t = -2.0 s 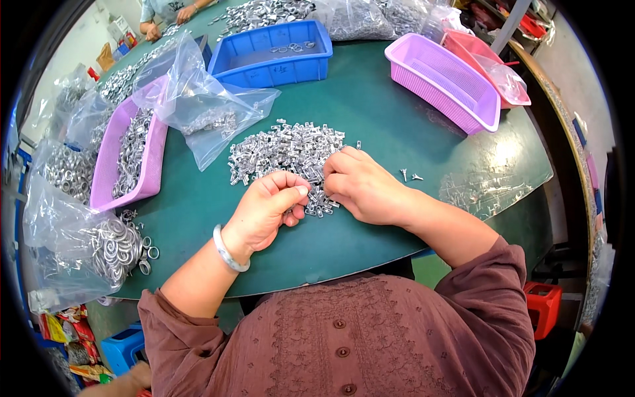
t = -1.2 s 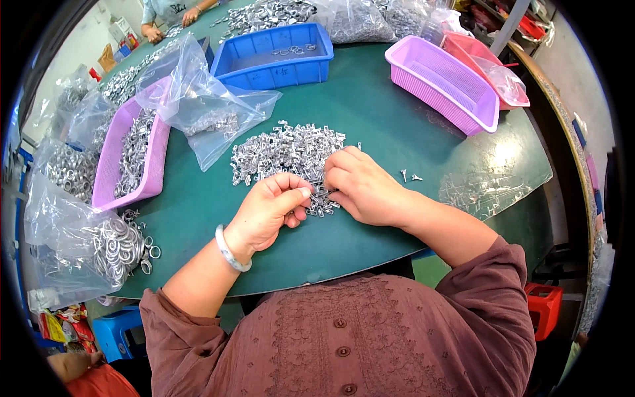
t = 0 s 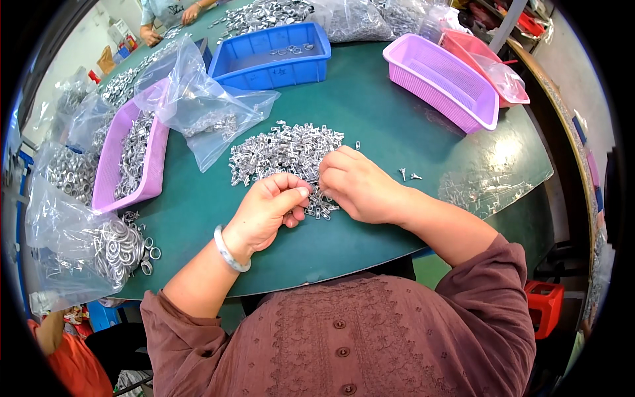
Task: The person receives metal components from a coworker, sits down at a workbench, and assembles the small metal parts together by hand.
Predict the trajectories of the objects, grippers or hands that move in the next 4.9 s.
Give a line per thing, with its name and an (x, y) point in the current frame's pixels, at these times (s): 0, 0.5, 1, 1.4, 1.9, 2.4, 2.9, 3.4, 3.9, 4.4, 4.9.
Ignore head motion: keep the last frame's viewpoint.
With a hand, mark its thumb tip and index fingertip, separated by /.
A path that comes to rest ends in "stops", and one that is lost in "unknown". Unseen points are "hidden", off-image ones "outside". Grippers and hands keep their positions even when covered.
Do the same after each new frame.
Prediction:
small silver metal clip: hidden hidden hidden hidden hidden (332, 209) (322, 200) (322, 198) (321, 194) (319, 192) hidden
left hand: (304, 189)/(308, 190) (315, 194)/(318, 196) (315, 189)/(317, 191) (312, 191)/(314, 191) (314, 195)/(309, 187) (280, 181)/(284, 173) (315, 194)/(316, 203) (311, 192)/(317, 200) (313, 195)/(317, 196) (310, 192)/(312, 193) (284, 182)/(292, 179)
right hand: (329, 194)/(328, 189) (325, 182)/(328, 180) (325, 177)/(324, 179) (322, 184)/(322, 187) (325, 186)/(321, 183) (342, 207)/(343, 203) (336, 200)/(336, 195) (332, 198)/(332, 193) (332, 197)/(332, 189) (333, 193)/(331, 186) (337, 214)/(339, 209)

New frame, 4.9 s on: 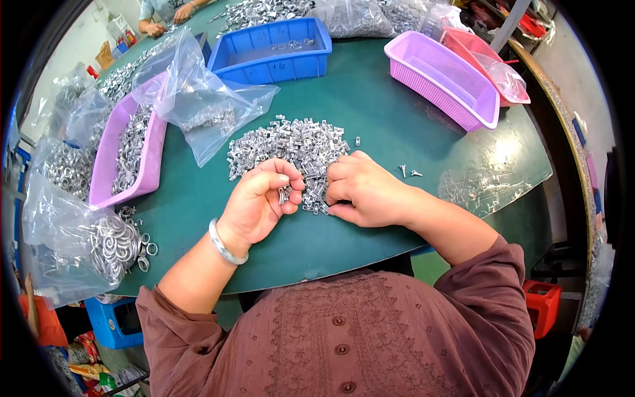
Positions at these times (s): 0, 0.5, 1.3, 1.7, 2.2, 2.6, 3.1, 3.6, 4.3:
small silver metal clip: hidden hidden hidden (315, 200) (318, 192) (320, 188) (316, 181) (315, 181) hidden
left hand: (284, 178)/(291, 174) (298, 179)/(302, 181) (305, 191)/(311, 191) (307, 194)/(311, 197) (311, 191)/(316, 193) (311, 187)/(318, 189) (308, 182)/(314, 182) (309, 186)/(314, 177) (311, 189)/(312, 194)
right hand: (336, 211)/(339, 206) (332, 217)/(335, 209) (330, 216)/(330, 211) (324, 205)/(326, 200) (322, 195)/(316, 171) (322, 196)/(316, 168) (326, 188)/(327, 181) (329, 189)/(329, 180) (334, 199)/(335, 194)

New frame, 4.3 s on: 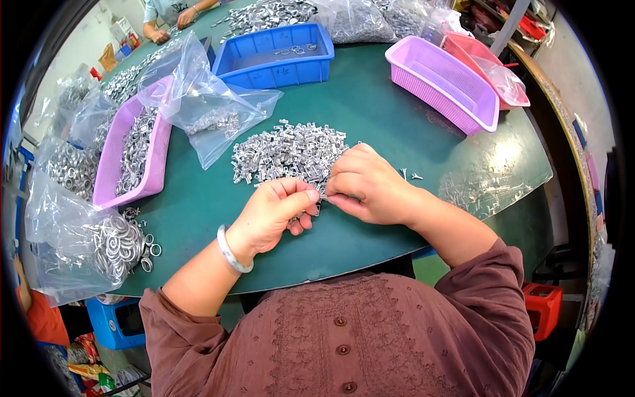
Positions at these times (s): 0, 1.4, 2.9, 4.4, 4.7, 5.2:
left hand: (313, 191)/(314, 196) (311, 193)/(315, 184) (301, 186)/(305, 187) (285, 173)/(292, 167) (285, 174)/(291, 171) (301, 188)/(305, 192)
right hand: (335, 201)/(336, 196) (332, 192)/(331, 187) (328, 208)/(326, 203) (324, 205)/(323, 199) (319, 216)/(325, 211) (324, 196)/(326, 193)

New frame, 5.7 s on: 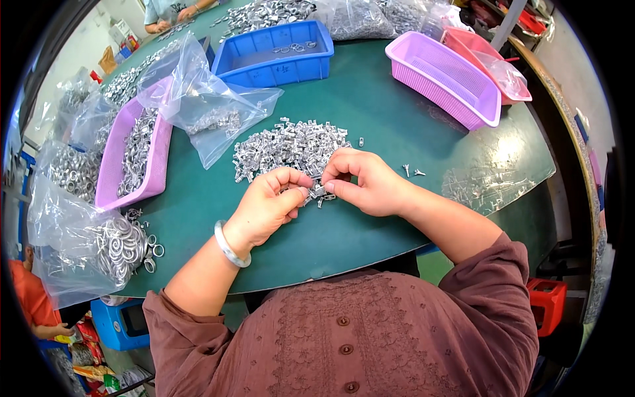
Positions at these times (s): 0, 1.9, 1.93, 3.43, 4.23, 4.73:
small silver metal clip: hidden hidden hidden (324, 181) (319, 186) (283, 179)
left hand: (305, 191)/(312, 182) (311, 185)/(313, 184) (311, 185)/(313, 183) (312, 188)/(315, 196) (312, 190)/(313, 186) (282, 177)/(283, 170)

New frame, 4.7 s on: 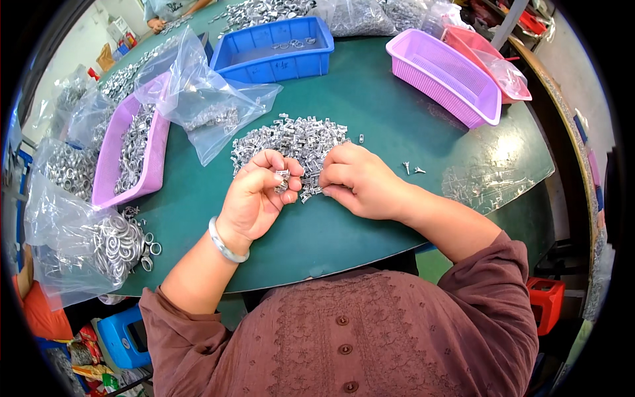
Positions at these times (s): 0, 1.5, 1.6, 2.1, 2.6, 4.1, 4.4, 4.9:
handful of small silver metal parts: (281, 184) (285, 186) (285, 186) (276, 181) (275, 187) hidden (285, 178) (151, 68)
left hand: (282, 173)/(283, 166) (310, 184)/(311, 185) (310, 185)/(311, 185) (272, 170)/(279, 158) (278, 158)/(287, 162) (302, 175)/(305, 173) (279, 156)/(288, 156) (136, 40)/(155, 45)
right hand: (330, 187)/(328, 183) (330, 189)/(333, 179) (331, 188)/(332, 179) (328, 181)/(326, 175) (318, 181)/(318, 176) (324, 180)/(322, 173) (326, 182)/(322, 174) (334, 170)/(335, 166)

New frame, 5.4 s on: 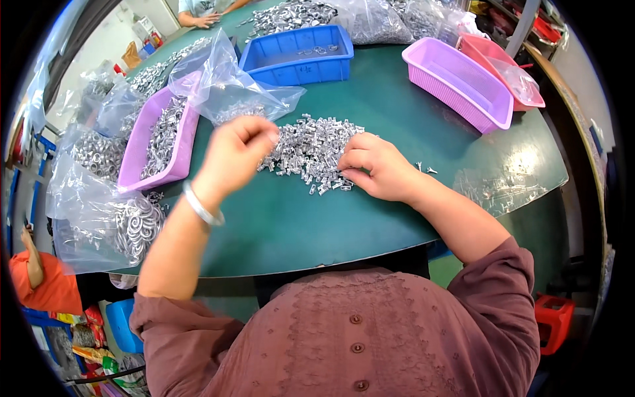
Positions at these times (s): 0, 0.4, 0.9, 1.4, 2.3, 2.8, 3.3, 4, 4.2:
left hand: (272, 137)/(272, 131) (309, 196)/(304, 190) (309, 173)/(304, 171) (320, 174)/(313, 172) (291, 169)/(287, 165) (314, 172)/(315, 178) (313, 170)/(316, 177) (312, 172)/(316, 167) (304, 166)/(308, 164)
right hand: (349, 172)/(347, 168) (343, 177)/(341, 173) (330, 175)/(330, 169) (335, 169)/(332, 162) (329, 181)/(326, 178) (325, 171)/(317, 167) (329, 164)/(322, 162) (328, 173)/(327, 169) (330, 176)/(328, 170)

